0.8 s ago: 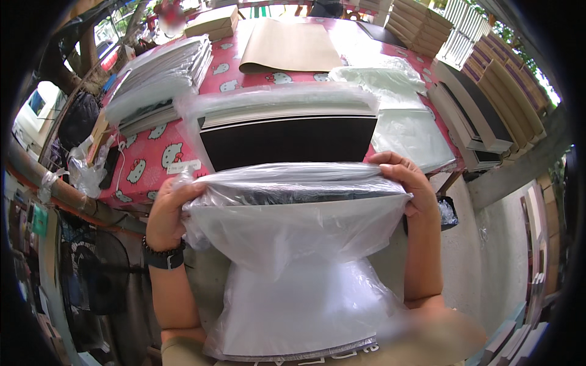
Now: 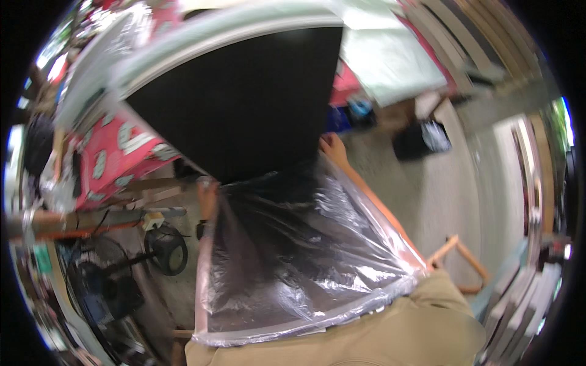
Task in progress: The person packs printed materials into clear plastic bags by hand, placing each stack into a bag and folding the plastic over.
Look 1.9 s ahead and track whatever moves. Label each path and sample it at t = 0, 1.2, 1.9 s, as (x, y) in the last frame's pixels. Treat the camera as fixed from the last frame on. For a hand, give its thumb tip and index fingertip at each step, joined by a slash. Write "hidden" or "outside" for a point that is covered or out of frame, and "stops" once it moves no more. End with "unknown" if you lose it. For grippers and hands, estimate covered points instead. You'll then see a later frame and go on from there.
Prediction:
stack of black printed sheets: (293, 256) (295, 269) (295, 256)
crumpled clear plastic strip: (205, 183) (201, 190) (163, 209)
left hand: (213, 183)/(209, 181) (208, 184)/(210, 185) (127, 197)/(126, 192)
right hand: (319, 139)/(323, 137) (318, 164)/(325, 169) (355, 194)/(328, 179)

